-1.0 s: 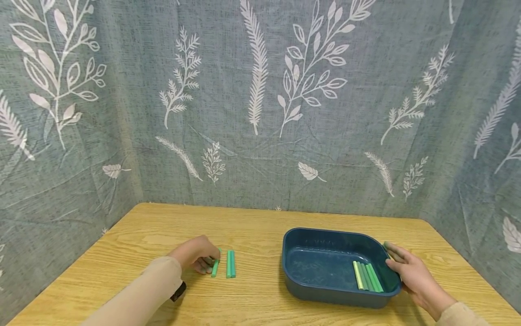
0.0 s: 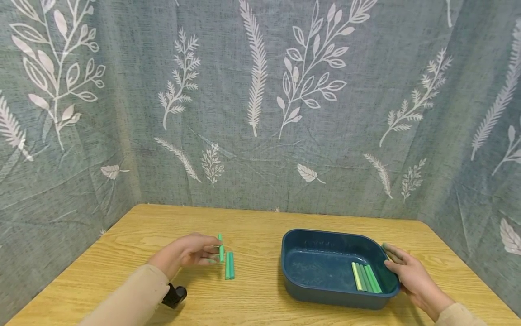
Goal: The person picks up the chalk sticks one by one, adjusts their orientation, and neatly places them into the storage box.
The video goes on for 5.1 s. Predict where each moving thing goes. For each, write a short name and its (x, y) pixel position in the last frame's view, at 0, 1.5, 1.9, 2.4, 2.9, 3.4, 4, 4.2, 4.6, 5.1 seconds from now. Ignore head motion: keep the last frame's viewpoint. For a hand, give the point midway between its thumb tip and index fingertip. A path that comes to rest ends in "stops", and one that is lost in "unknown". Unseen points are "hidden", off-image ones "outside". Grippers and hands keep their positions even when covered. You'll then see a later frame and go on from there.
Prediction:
light green chalk stick: (221, 247) (270, 231) (289, 230) (314, 224) (332, 232) (340, 239) (345, 265) (348, 269) (354, 274) (353, 277)
left hand: (212, 240) (262, 225) (281, 224) (305, 219) (322, 227) (330, 235) (336, 258) (339, 262) (342, 265) (336, 261)

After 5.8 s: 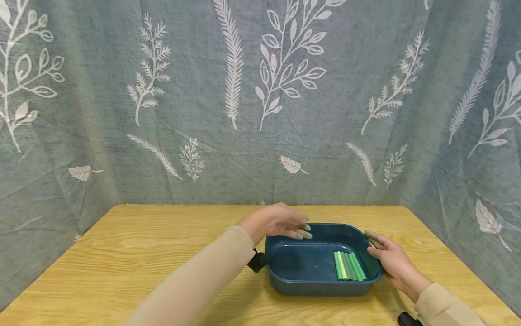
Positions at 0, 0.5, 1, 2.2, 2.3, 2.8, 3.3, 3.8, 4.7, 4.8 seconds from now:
green chalk stick: (212, 261) (212, 261) (212, 261) (212, 261) (212, 261) (212, 261) (212, 261) (207, 265) (198, 268) (198, 268)
left hand: (295, 219) (265, 227) (247, 234) (198, 244) (196, 244) (195, 250) (201, 256) (199, 256) (195, 261) (194, 261)

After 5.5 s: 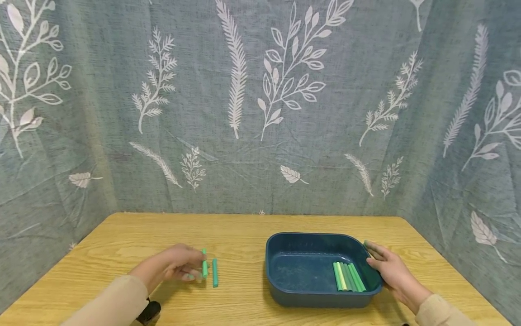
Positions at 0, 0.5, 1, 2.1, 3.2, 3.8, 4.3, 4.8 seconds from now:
green chalk stick: (204, 264) (231, 254) (268, 254) (327, 245) (333, 275) stops
left hand: (198, 256) (225, 244) (259, 243) (318, 237) (322, 265) (313, 243) (283, 238) (247, 233)

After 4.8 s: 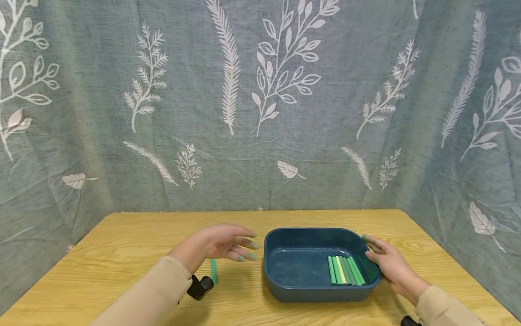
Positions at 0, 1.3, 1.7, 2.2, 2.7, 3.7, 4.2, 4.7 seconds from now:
teal green chalk stick: (214, 271) (214, 271) (214, 271) (214, 271) (211, 272) (226, 246) (249, 232) (274, 227)
left hand: (245, 230) (201, 259) (205, 258) (207, 262) (205, 268) (220, 239) (241, 227) (266, 222)

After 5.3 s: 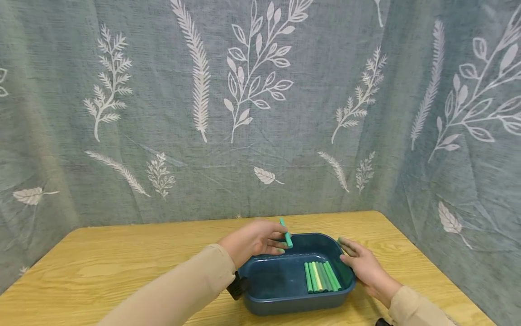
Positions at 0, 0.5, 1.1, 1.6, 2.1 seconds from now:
teal green chalk stick: (287, 233) (297, 242) (304, 263) (304, 272) (307, 276)
left hand: (276, 228) (288, 238) (293, 257) (293, 266) (292, 267)

